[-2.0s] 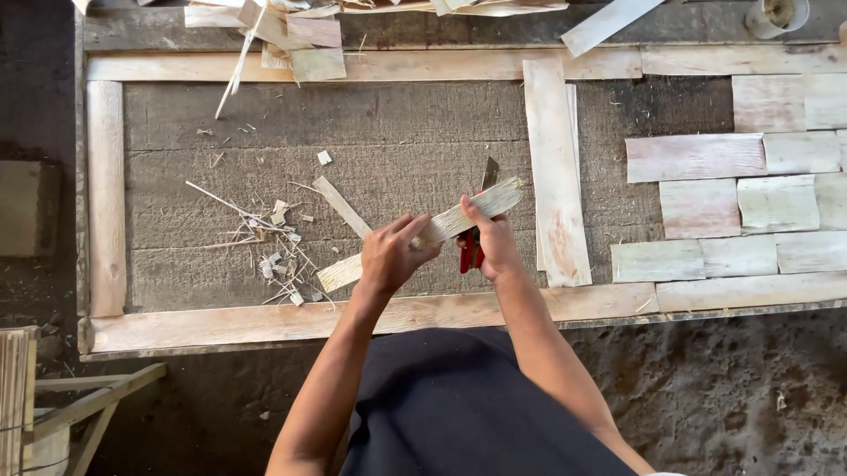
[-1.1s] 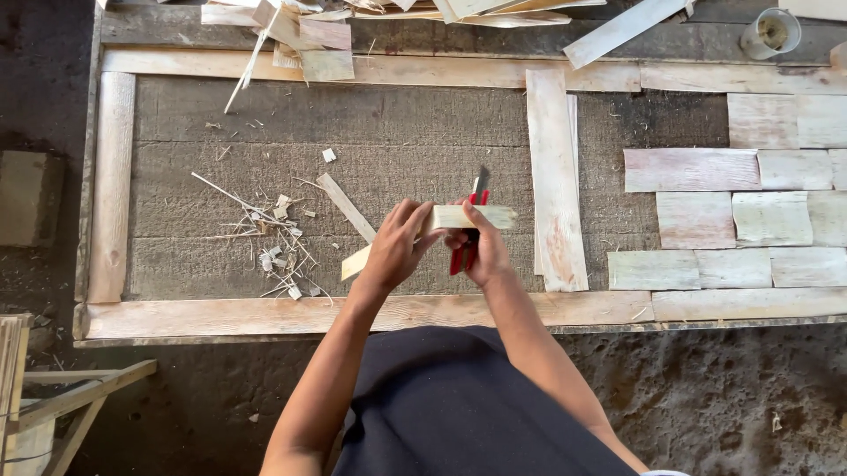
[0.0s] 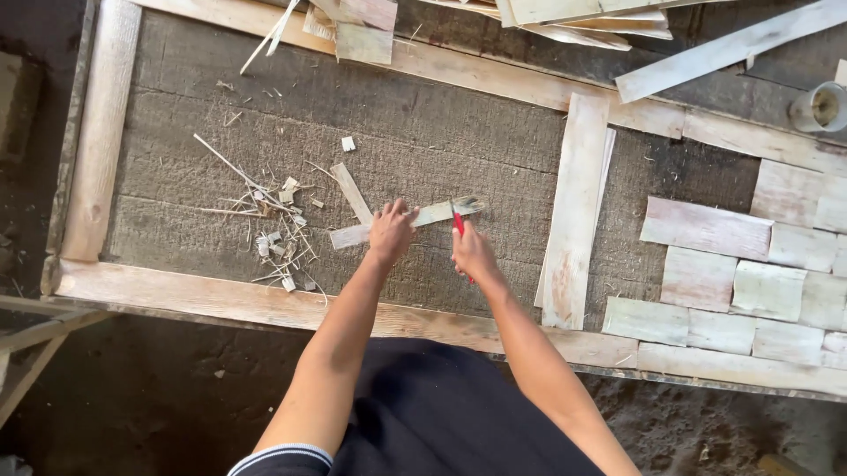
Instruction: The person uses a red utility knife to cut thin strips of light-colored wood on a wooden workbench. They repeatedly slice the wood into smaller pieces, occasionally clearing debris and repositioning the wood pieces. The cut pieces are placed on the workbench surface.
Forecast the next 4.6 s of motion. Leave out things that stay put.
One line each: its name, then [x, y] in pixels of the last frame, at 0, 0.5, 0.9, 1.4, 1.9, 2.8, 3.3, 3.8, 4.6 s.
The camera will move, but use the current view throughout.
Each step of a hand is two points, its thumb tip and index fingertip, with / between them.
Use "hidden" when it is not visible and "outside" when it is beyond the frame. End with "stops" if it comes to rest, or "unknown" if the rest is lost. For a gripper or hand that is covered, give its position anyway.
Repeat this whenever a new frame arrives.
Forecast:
red utility knife: [459, 225] [439, 225] [436, 224] [436, 225] [443, 247] [479, 232] [469, 209] [447, 242] [329, 231]
long pale wood strip: [404, 222] [398, 226] [397, 229] [397, 232] [395, 232] [384, 238] [280, 313] [247, 274] [175, 268]
short wood piece with a dark ragged end: hidden hidden hidden hidden hidden [447, 202] [445, 202] [441, 229] [324, 216]
left hand: [412, 231]/[417, 212] [412, 234]/[416, 215] [412, 234]/[418, 215] [415, 233]/[416, 214] [414, 234]/[415, 214] [393, 243]/[403, 239] [268, 278]/[274, 282] [249, 239]/[249, 242] [206, 256]/[195, 251]
right hand: [453, 233]/[455, 243] [434, 233]/[440, 239] [432, 235]/[438, 239] [431, 235]/[437, 241] [443, 255]/[448, 262] [458, 236]/[472, 223] [456, 223]/[470, 207] [438, 249]/[453, 234] [308, 236]/[322, 233]

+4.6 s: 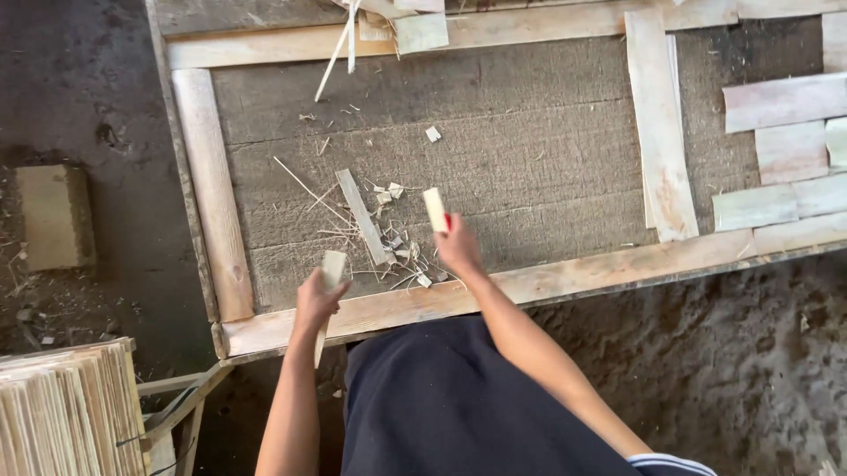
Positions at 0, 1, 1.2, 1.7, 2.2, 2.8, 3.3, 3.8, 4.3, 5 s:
red utility knife: [447, 223] [413, 252] [464, 250] [442, 260] [436, 234] [398, 250] [433, 238] [539, 192] [531, 159] [422, 169]
short wood piece with a dark ragged end: [435, 212] [398, 238] [426, 234] [426, 234] [425, 231] [425, 233] [422, 229] [534, 181] [538, 148] [417, 152]
pile of wood chips and splinters: [388, 233] [358, 236] stops
left hand: [348, 283]/[334, 282] [340, 301]/[317, 305] [344, 293]/[324, 297] [347, 300]/[329, 303] [348, 306]/[328, 308] stops
right hand: [432, 234]/[440, 227] [391, 263]/[403, 260] [444, 263]/[460, 261] [432, 281]/[445, 272] [410, 256]/[436, 238] [385, 262]/[394, 250] [419, 251]/[433, 241] [528, 198]/[535, 201] [523, 165]/[528, 158] [408, 172]/[410, 163]

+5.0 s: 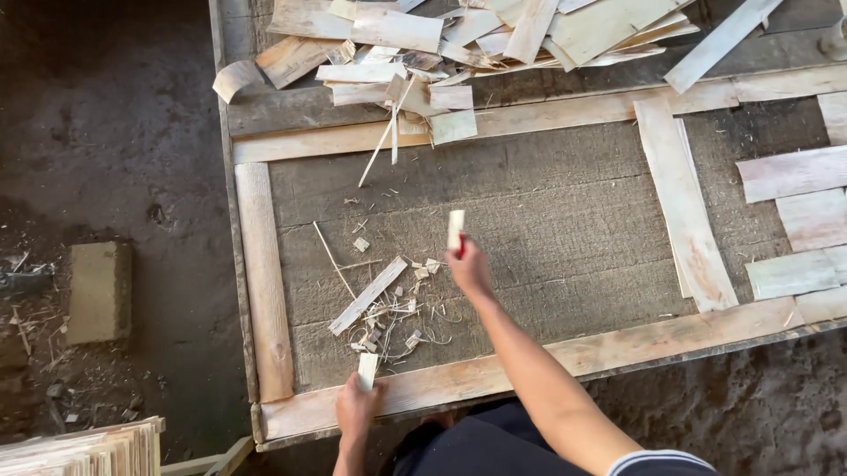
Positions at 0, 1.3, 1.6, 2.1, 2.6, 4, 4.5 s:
red utility knife: [461, 247] [402, 289] [481, 305] [391, 325] [411, 326] [384, 306] [437, 330]
long pale wood strip: [367, 376] [368, 377] [370, 374] [372, 378] [373, 379] [370, 377] [383, 359]
short wood piece with a dark ragged end: [455, 231] [394, 278] [477, 295] [385, 306] [408, 311] [370, 296] [389, 288]
pile of wood chips and splinters: [396, 311] [371, 311] [378, 315] [366, 317] [370, 317] [360, 322] [358, 314]
left hand: [384, 384]/[366, 390] [388, 382]/[364, 388] [385, 384]/[369, 387] [387, 383]/[368, 389] [388, 385]/[370, 390] [385, 379]/[367, 386] [389, 330]/[379, 339]
right hand: [447, 251]/[449, 241] [394, 298]/[393, 288] [470, 315]/[476, 301] [382, 334]/[384, 309] [406, 340]/[404, 317] [385, 319]/[379, 300] [410, 349]/[422, 343]

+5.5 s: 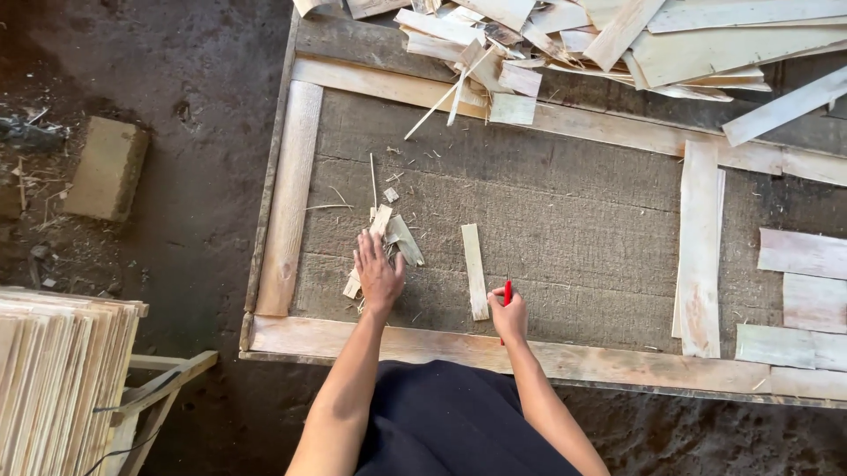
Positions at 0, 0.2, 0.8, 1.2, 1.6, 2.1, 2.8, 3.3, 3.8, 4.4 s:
red utility knife: [507, 295] [514, 298] [508, 294] [506, 298] [507, 296] [509, 293] [502, 281] [495, 225] [472, 172] [452, 183]
long pale wood strip: [474, 271] [474, 271] [474, 271] [474, 271] [474, 271] [474, 271] [474, 271] [490, 220] [475, 163] [451, 174]
short wood piece with a dark ragged end: [406, 241] [404, 240] [400, 240] [379, 244] [383, 183] [420, 7] stops
narrow beige wood strip: [368, 251] [370, 251] [374, 254] [360, 260] [378, 233] [415, 26] stops
pile of wood chips and splinters: [380, 258] [381, 254] [381, 261] [359, 269] [372, 281] stops
long thin wood splinter: [375, 196] [376, 194] [388, 194] [399, 205] [397, 156] [371, 38] stops
left hand: [401, 253]/[378, 232] [422, 252]/[383, 223] [406, 253]/[389, 226] [378, 249]/[384, 227] [393, 208]/[387, 184] [415, 115]/[401, 94] [416, 186]/[409, 161] [346, 259]/[339, 238] [335, 296]/[327, 275] [312, 290]/[306, 265]
right hand: [489, 297]/[492, 295] [495, 299]/[499, 298] [491, 294]/[492, 294] [489, 298]/[491, 297] [489, 296]/[489, 296] [492, 291]/[493, 292] [478, 287]/[494, 285] [482, 221]/[487, 221] [471, 175]/[473, 165] [452, 193]/[448, 177]

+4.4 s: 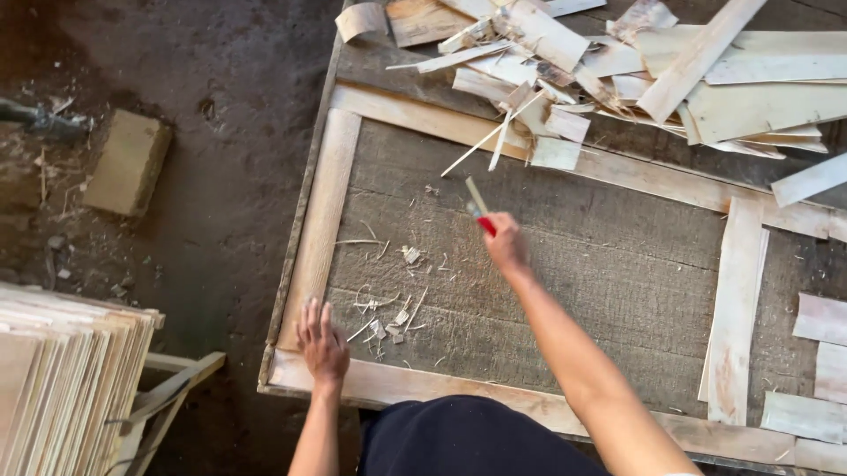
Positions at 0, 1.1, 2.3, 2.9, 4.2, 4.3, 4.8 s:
red utility knife: [486, 225] [424, 255] [413, 354] [402, 337] [458, 363] [458, 360] [473, 358]
long pale wood strip: [486, 216] [421, 246] [404, 348] [394, 331] [447, 358] [448, 355] [462, 352]
pile of wood chips and splinters: [392, 311] [389, 315] [403, 302] [405, 288] stops
right hand: [485, 234]/[481, 218] [436, 264]/[421, 248] [425, 357]/[410, 348] [415, 342]/[399, 334] [471, 367]/[456, 356] [470, 364]/[456, 354] [486, 363]/[469, 349]

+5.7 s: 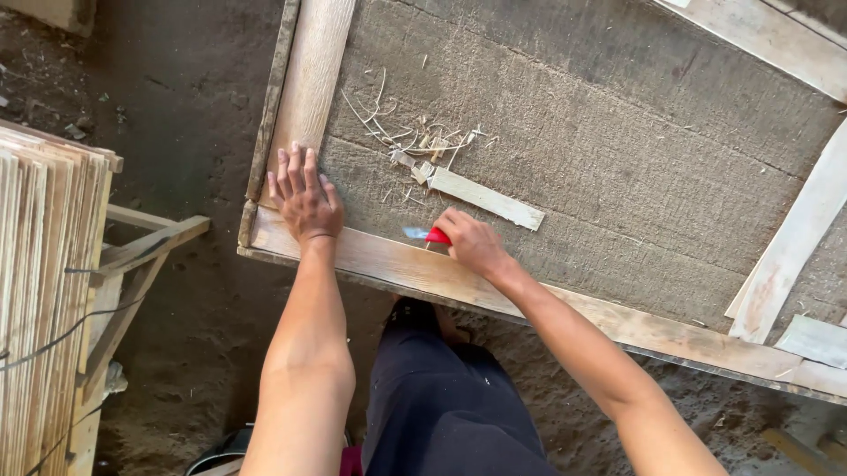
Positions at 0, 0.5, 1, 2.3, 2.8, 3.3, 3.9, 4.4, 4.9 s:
red utility knife: [437, 237] [483, 185] [490, 200] [452, 190] [438, 212] [417, 221] [531, 179] [561, 202] [448, 142]
long pale wood strip: [486, 198] [483, 199] [482, 196] [452, 187] [443, 206] [420, 216] [509, 181] [539, 205] [451, 158]
pile of wood chips and splinters: [418, 149] [418, 149] [421, 150] [421, 129] [420, 126] [420, 126] [420, 126] [420, 126] [402, 123]
right hand: [452, 244]/[439, 233] [471, 209]/[475, 183] [488, 206]/[484, 199] [462, 198]/[450, 190] [454, 215]/[442, 210] [431, 228]/[422, 218] [514, 167]/[527, 165] [547, 196]/[559, 197] [442, 148]/[450, 136]

